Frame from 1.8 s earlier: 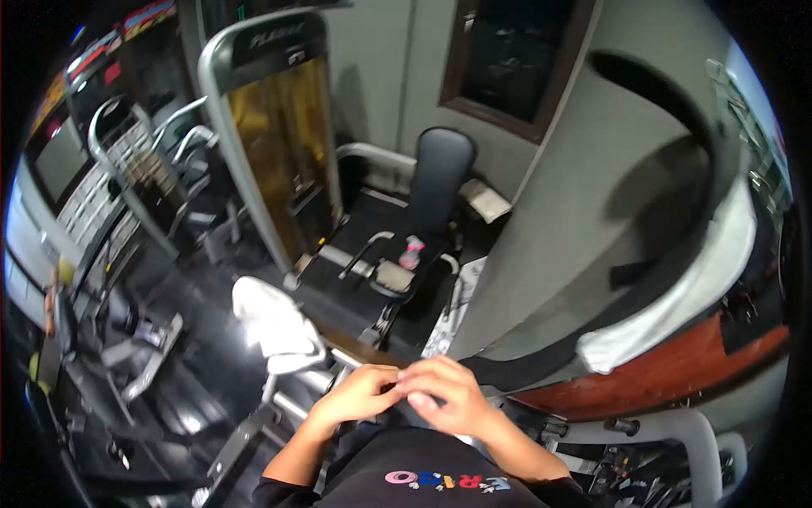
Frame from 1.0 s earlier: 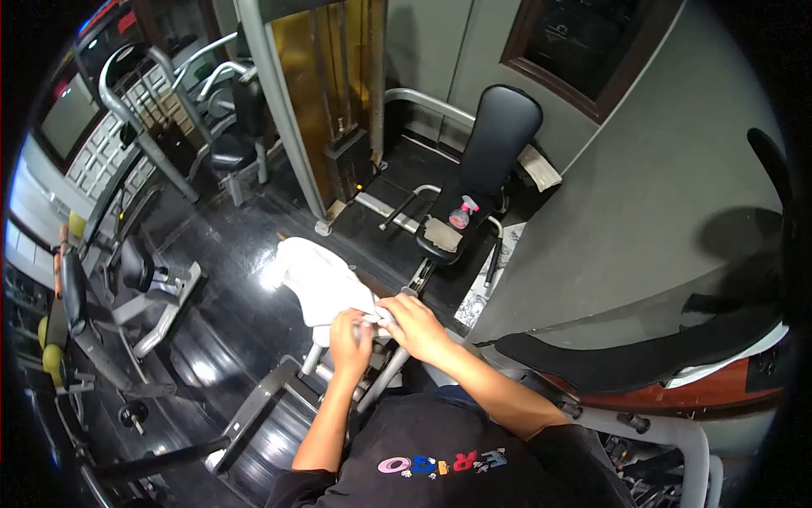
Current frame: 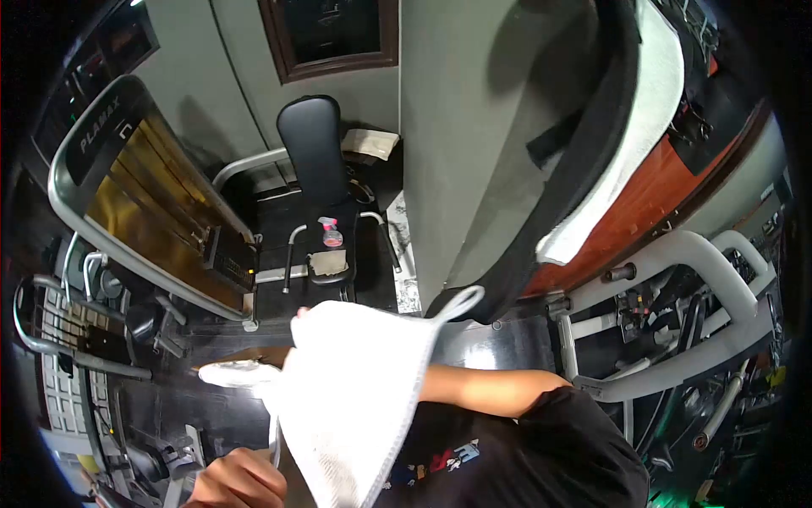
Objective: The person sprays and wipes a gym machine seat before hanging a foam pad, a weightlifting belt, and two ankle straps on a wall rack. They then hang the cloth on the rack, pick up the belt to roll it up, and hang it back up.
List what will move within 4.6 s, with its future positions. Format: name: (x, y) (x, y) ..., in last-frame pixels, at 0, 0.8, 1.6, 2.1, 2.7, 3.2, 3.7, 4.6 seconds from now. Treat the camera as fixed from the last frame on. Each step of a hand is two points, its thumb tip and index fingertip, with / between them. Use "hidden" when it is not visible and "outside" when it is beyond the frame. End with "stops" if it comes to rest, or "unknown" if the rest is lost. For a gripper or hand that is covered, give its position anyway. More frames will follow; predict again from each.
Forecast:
white cloth with grey trim: (351, 387) (597, 286) (578, 146) (534, 140) (604, 193) stops
white cloth with grey trim: (239, 375) (239, 375) (239, 375) (239, 375) (239, 375) (259, 386) (242, 390) (442, 314)
left hand: outside (615, 286)/(609, 264) unknown
right hand: (327, 388)/(305, 341) (584, 323)/(572, 312) (680, 4)/(672, 9) outside (486, 416)/(468, 407) (317, 396)/(302, 381) (283, 386)/(265, 386) (484, 317)/(480, 299)

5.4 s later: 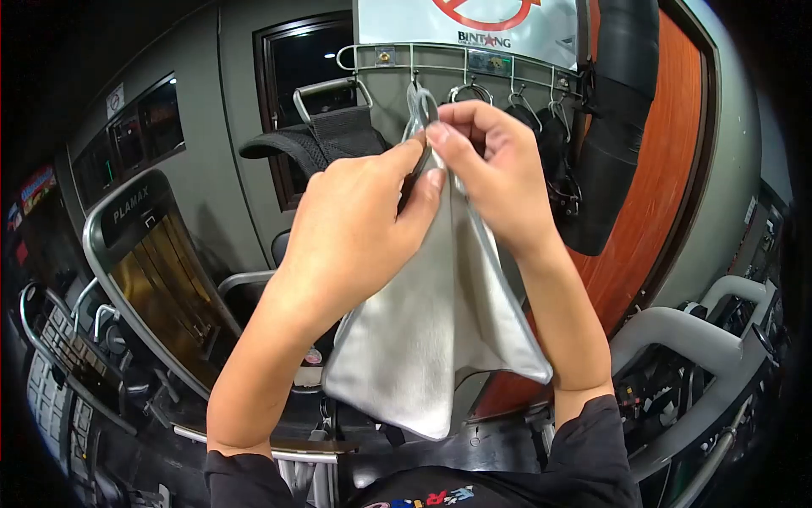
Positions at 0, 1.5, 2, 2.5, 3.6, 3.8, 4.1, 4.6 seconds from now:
white cloth with grey trim: (412, 311) (432, 276) (421, 271) (381, 270) stops
black weightlifting belt: (336, 146) (343, 234) (331, 228) (198, 306) (220, 461) (232, 467) (237, 468) (248, 470)
left hand: (428, 179)/(415, 173) (315, 139)/(310, 183) (276, 109)/(291, 115) (116, 251)/(137, 220) (40, 367)/(42, 358) (54, 386)/(56, 381) (66, 398)/(68, 395) (75, 406)/(80, 411)
right hand: (434, 128)/(429, 125) (418, 91)/(423, 68) (432, 115)/(432, 84) (387, 397)/(380, 367) (454, 417)/(443, 410) (475, 418)/(469, 413) (511, 407)/(502, 401) (532, 385)/(521, 374)

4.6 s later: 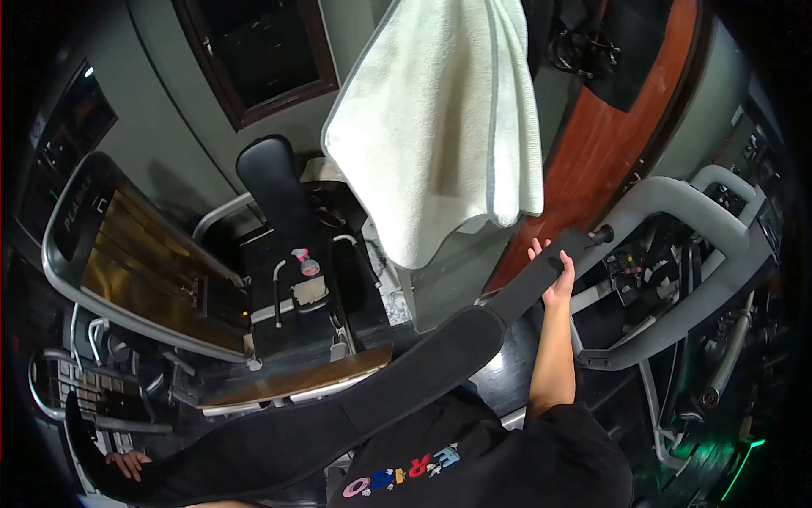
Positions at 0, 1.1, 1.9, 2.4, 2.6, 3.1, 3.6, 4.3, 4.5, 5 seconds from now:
black weightlifting belt: (304, 438) (268, 455) (276, 418) (326, 420) (340, 409) (368, 404) (338, 415) (342, 434) (363, 422) (317, 481)
left hand: (109, 462)/(115, 464) (119, 395)/(133, 364) (179, 417)/(204, 406) (273, 410)/(277, 402) (283, 404)/(288, 397) (341, 389)/(335, 371) (350, 407)/(328, 372) (337, 395)/(340, 384) (316, 403)/(318, 387) (328, 398)/(327, 376)
right hand: (563, 250)/(548, 239) (522, 346)/(458, 280) (392, 393)/(352, 346) (418, 410)/(354, 353) (415, 408)/(367, 349) (418, 408)/(372, 330) (370, 432)/(327, 376) outside outside/(233, 501) (67, 261)/(58, 281)

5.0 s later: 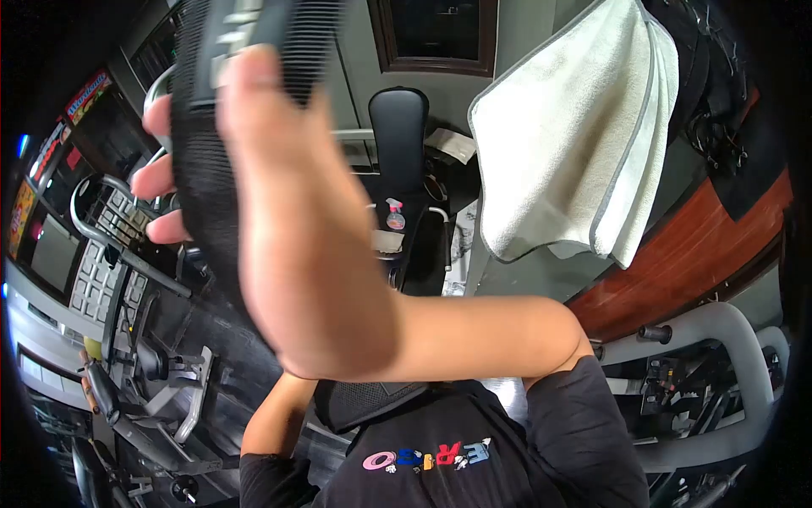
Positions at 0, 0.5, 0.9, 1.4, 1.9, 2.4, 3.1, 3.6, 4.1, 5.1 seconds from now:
black weightlifting belt: (317, 384) (318, 433) (342, 391) (331, 427) (282, 411) (287, 305) (343, 293) (367, 322) (410, 289) (433, 296)
left hand: (363, 328)/(373, 310) (345, 352)/(358, 327) (276, 430)/(286, 414) (231, 491)/(251, 465) (138, 406)/(174, 383) (99, 283)/(174, 175) (289, 287)/(276, 164) (399, 301)/(374, 188) (477, 255)/(412, 157) (431, 227)/(425, 212)

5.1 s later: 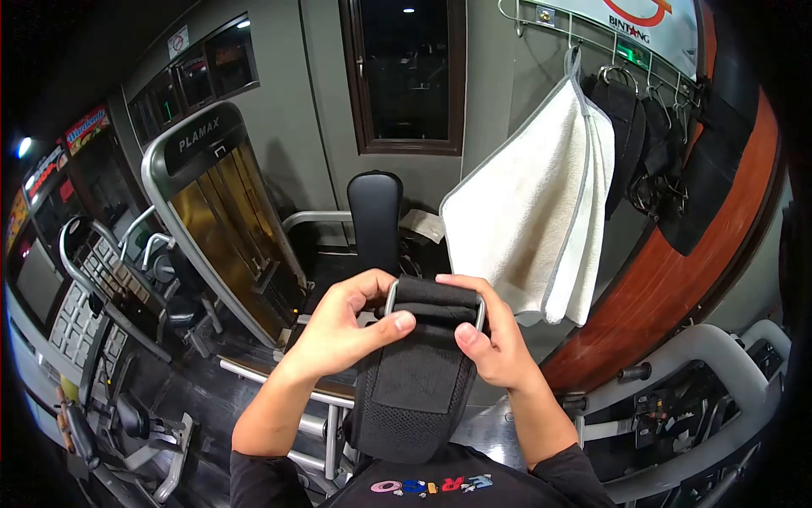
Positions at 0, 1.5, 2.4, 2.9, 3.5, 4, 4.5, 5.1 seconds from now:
black weightlifting belt: (416, 368) (434, 417) (410, 344) (339, 317) (438, 146) (493, 168) (499, 169) (395, 250)
left hand: (412, 317)/(406, 304) (381, 403)/(382, 370) (415, 268)/(390, 249) (318, 161)/(340, 181) unknown
right hand: (453, 333)/(444, 277) (523, 376)/(506, 343) (463, 272)/(471, 241) (440, 416)/(402, 244) (626, 139)/(597, 54) (575, 138)/(592, 92) (547, 194)/(587, 146) (500, 353)/(522, 331)

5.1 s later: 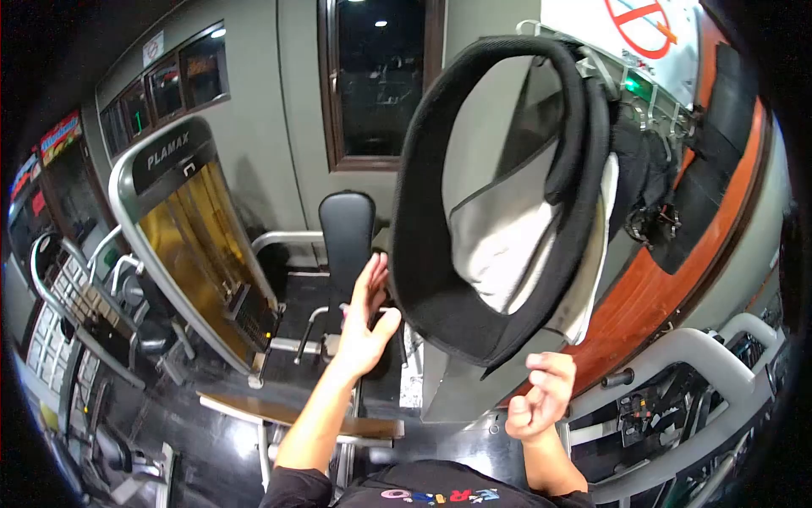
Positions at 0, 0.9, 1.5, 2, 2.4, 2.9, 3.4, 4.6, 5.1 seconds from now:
left hand: (402, 313)/(373, 256) (305, 442)/(307, 433) (329, 493)/(328, 487) outside outside outside outside (163, 440)/(168, 437) (139, 410)/(143, 408)
right hand: (512, 393)/(535, 372) (301, 428)/(298, 426) (285, 436)/(258, 418) (251, 427)/(225, 408) (254, 417)/(234, 401) (251, 417)/(234, 404) (250, 416)/(238, 402) (229, 411)/(237, 406) (165, 393)/(181, 387)

